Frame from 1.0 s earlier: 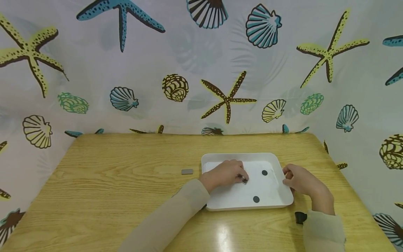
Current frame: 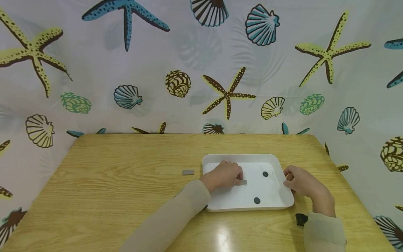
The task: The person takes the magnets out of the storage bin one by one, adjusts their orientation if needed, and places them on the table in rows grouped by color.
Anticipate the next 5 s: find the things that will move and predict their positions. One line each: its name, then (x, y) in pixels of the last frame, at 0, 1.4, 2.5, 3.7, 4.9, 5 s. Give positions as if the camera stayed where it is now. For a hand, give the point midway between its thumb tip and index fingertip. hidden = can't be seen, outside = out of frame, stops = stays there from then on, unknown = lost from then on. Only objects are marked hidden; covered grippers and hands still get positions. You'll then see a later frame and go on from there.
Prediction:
gray rectangular magnet: (243, 183) (240, 177) (233, 167) (212, 159) (186, 155) (184, 155)
left hand: (226, 177) (224, 172) (218, 164) (199, 158) (176, 154) (173, 154)

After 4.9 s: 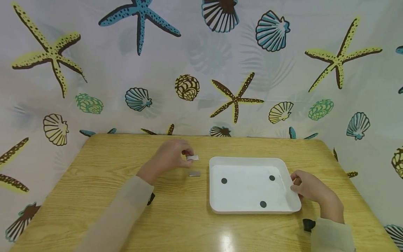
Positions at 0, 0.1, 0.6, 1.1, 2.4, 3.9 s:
gray rectangular magnet: (193, 158) (190, 158) (180, 160) (173, 163) (168, 173) hidden
left hand: (182, 156) (179, 156) (171, 158) (165, 162) (161, 169) (172, 163)

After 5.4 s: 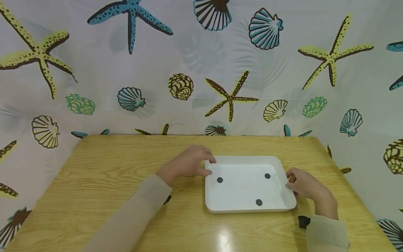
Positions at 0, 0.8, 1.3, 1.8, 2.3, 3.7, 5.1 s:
black round magnet: (220, 180) (220, 180) (220, 180) (220, 180) (221, 179) (201, 171) (167, 179)
left hand: (201, 164) (207, 171) (208, 174) (207, 175) (209, 175) (191, 169) (160, 176)

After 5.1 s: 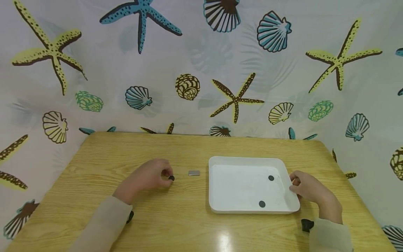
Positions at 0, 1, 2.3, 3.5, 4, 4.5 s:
black round magnet: (171, 178) (159, 185) stops
left hand: (165, 175) (154, 181) (167, 173) (206, 169) (223, 170) (233, 176)

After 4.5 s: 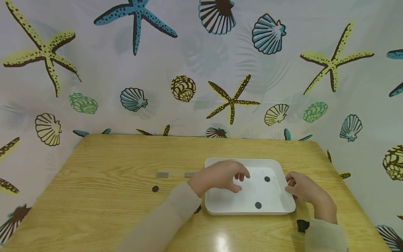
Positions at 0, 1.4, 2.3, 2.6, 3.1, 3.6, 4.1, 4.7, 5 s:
black round magnet: (258, 205) (258, 205) (258, 205) (257, 201) (253, 191) (246, 181) (231, 173) (218, 169) (210, 168)
left hand: (229, 178) (241, 195) (240, 198) (240, 194) (236, 186) (230, 176) (217, 170) (205, 167) (198, 166)

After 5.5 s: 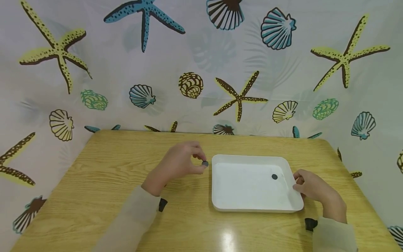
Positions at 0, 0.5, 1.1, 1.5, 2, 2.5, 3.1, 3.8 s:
black round magnet: (205, 164) (196, 166) (187, 173) (182, 180) (180, 183) stops
left hand: (194, 162) (186, 164) (178, 171) (174, 176) (173, 179) (173, 180) (175, 179) (176, 167)

